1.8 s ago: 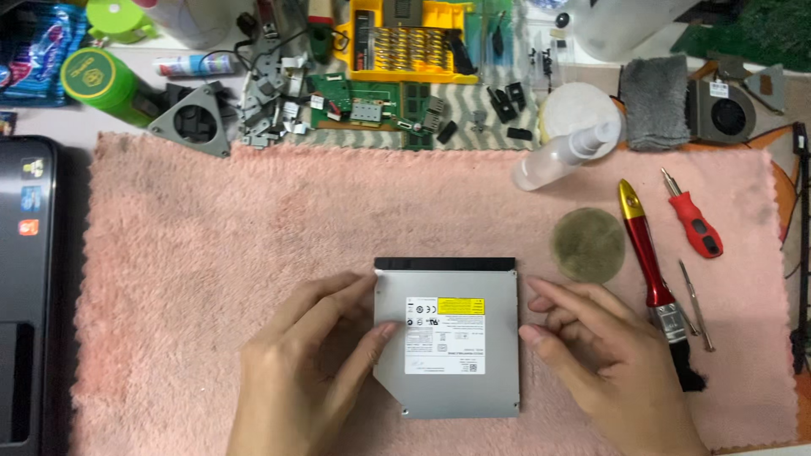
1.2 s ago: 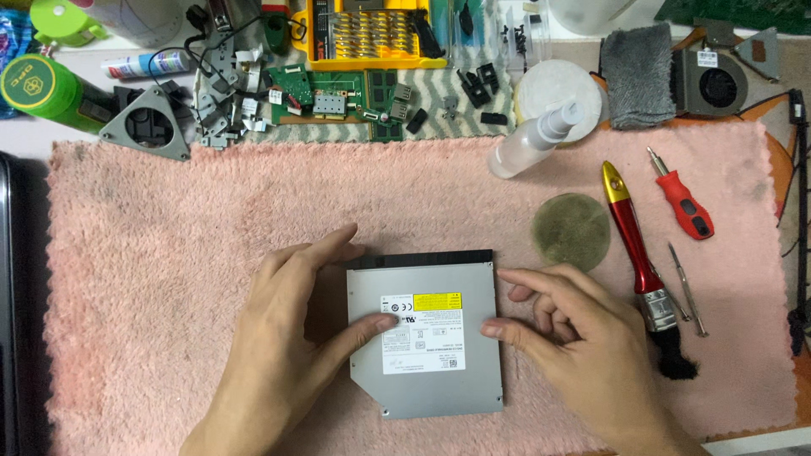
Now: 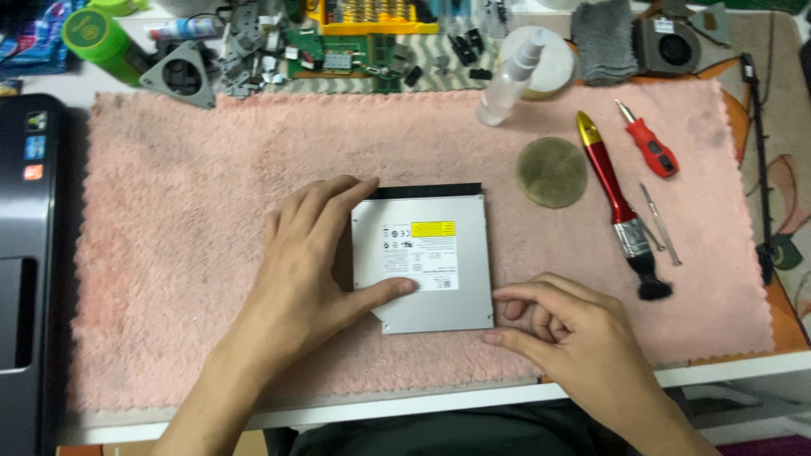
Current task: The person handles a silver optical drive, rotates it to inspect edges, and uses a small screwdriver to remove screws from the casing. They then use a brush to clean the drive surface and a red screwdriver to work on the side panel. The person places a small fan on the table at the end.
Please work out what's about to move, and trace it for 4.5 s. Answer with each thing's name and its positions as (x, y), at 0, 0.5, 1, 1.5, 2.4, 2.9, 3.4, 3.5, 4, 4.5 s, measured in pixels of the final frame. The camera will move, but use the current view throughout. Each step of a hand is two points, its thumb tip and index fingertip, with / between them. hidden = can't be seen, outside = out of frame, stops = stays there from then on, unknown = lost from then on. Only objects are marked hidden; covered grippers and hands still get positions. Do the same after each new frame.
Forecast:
silver optical drive: (422, 258) (430, 255) (448, 253) (450, 259) (439, 255) (429, 264) (427, 257) (427, 258) (418, 254) (420, 257)
left hand: (408, 289)/(375, 182) (432, 368)/(428, 201) (432, 343)/(468, 207) (427, 342)/(486, 216) (437, 351)/(424, 191) (344, 265)/(326, 213) (350, 255)/(323, 197) (352, 254)/(326, 197) (367, 249)/(346, 196) (369, 248)/(342, 197)
right hand: (488, 339)/(495, 302) (496, 329)/(497, 295) (514, 334)/(512, 304) (523, 334)/(522, 294) (493, 330)/(486, 266) (510, 344)/(504, 269) (511, 315)/(503, 253) (507, 313)/(503, 250) (512, 291)/(505, 252) (485, 290)/(484, 232)

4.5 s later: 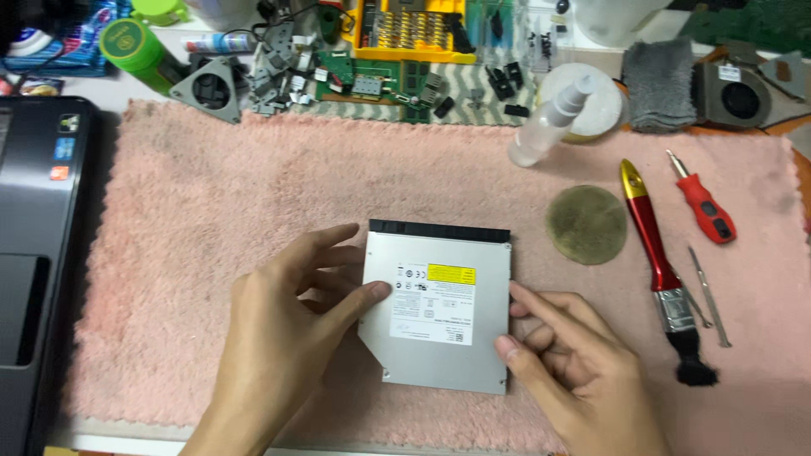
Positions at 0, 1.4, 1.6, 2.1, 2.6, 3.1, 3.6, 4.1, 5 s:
silver optical drive: (437, 305) (437, 302) (436, 301) (439, 308) (436, 315) (446, 315) (462, 310) (472, 311) (446, 316)
left hand: (383, 290)/(362, 230) (384, 290)/(401, 218) (386, 308)/(394, 288) (396, 399)/(423, 314) (416, 416)/(440, 316) (439, 412)/(463, 304) (458, 402)/(496, 299) (465, 399)/(516, 315) (450, 415)/(465, 266)
right hand: (504, 350)/(511, 285) (504, 339)/(514, 283) (502, 336)/(507, 276) (496, 342)/(507, 271) (495, 347)/(501, 277) (523, 345)/(517, 281) (535, 339)/(518, 288) (540, 347)/(521, 297) (519, 381)/(516, 314)

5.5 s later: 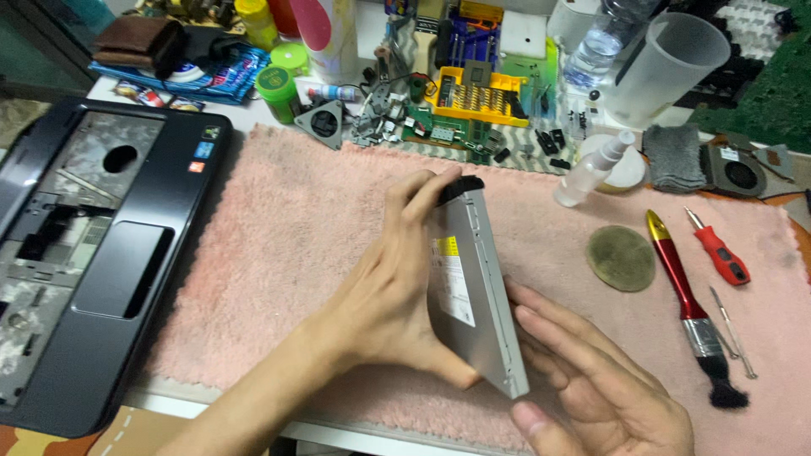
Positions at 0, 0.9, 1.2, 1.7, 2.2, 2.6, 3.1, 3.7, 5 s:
silver optical drive: (475, 286) (504, 288) (520, 303) (514, 292) (509, 289) (510, 295) (525, 301) (553, 308) (551, 296)
left hand: (490, 383)/(448, 175) (523, 396)/(480, 175) (543, 418)/(510, 181) (542, 403)/(535, 186) (483, 391)/(472, 188) (485, 404)/(475, 191) (509, 358)/(516, 303) (551, 346)/(553, 298) (503, 262)/(499, 232)
right hand: (511, 411)/(522, 318) (534, 402)/(554, 329) (543, 429)/(559, 331) (548, 388)/(555, 318) (573, 372)/(553, 312) (589, 375)/(563, 318) (610, 348)/(565, 324) (634, 349)/(581, 329) (632, 374)/(609, 394)

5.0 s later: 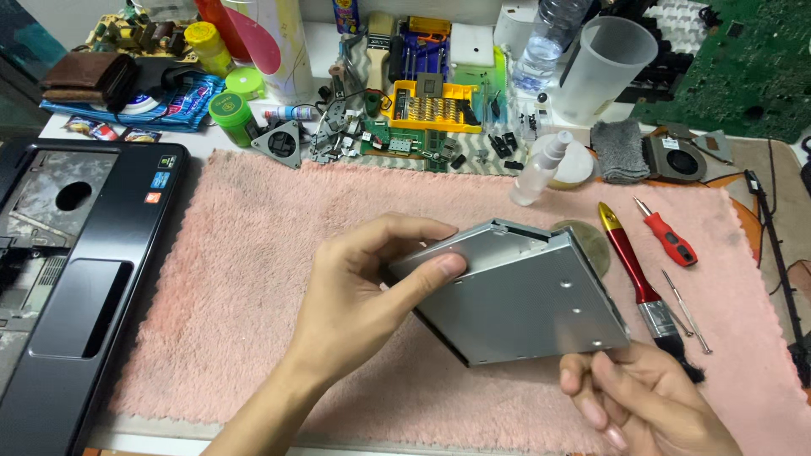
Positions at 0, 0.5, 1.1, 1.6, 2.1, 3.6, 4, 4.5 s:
silver optical drive: (513, 294) (529, 312) (520, 314) (522, 310) (491, 339) (499, 315) (491, 317) (495, 327)
left hand: (456, 266)/(453, 237) (455, 298)/(464, 261) (448, 312)/(467, 293) (461, 340)/(468, 311) (432, 310)/(542, 291) (410, 328)/(497, 289) (488, 408)/(509, 297) (487, 387)/(486, 379)
right hand: (600, 362)/(581, 383) (607, 316)/(570, 274) (584, 293)/(597, 257) (501, 340)/(592, 225) (485, 380)/(583, 232) (490, 345)/(540, 238) (475, 359)/(531, 247) (474, 378)/(535, 267)

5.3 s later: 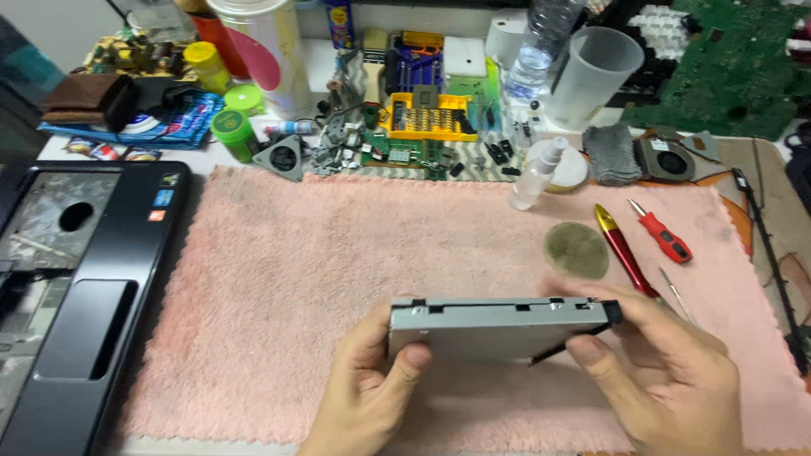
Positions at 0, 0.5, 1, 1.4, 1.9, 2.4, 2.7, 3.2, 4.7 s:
silver optical drive: (501, 327) (504, 349) (497, 354) (505, 349) (514, 340) (449, 309) (467, 337) (455, 345) (423, 315)
left hand: (422, 349)/(437, 320) (434, 362)/(451, 332) (425, 357)/(448, 340) (425, 351)/(453, 334) (409, 366)/(463, 340) (434, 370)/(472, 339) (501, 405)/(527, 380) (475, 429)/(450, 323) (441, 398)/(421, 297)
right hand: (572, 331)/(564, 285) (581, 360)/(577, 315) (573, 378)/(571, 339) (578, 367)/(574, 338) (586, 347)/(580, 323) (587, 324)/(553, 269) (526, 325)/(522, 267) (507, 337)/(501, 269) (668, 298)/(654, 294)

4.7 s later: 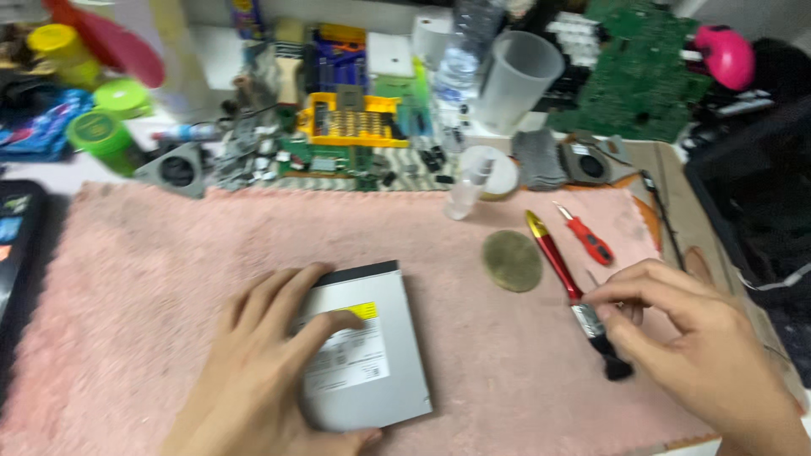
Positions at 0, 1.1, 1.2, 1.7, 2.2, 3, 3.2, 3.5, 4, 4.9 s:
silver optical drive: (359, 348) (352, 353) (351, 354) (340, 354) (327, 351) (338, 345) (340, 344) (344, 344) (347, 340) (331, 335)
small silver precision screwdriver: hidden (413, 170) (409, 170) hidden hidden (430, 288) (445, 285) (469, 281) (454, 304) (394, 280)
left hand: (381, 441)/(355, 328) (339, 410)/(349, 325) (339, 414)/(348, 326) (360, 447)/(336, 326) (349, 450)/(327, 328) (362, 448)/(335, 324) (367, 442)/(338, 321) (374, 438)/(349, 321) (366, 335)/(350, 288) (370, 302)/(365, 262)
right hand: (600, 310)/(587, 306) (416, 176)/(424, 179) (418, 177)/(427, 182) (432, 176)/(437, 182) (420, 170)/(437, 175) (427, 305)/(426, 312) (437, 306)/(439, 316) (456, 296)/(447, 302) (437, 316)/(430, 306) (389, 273)/(388, 273)

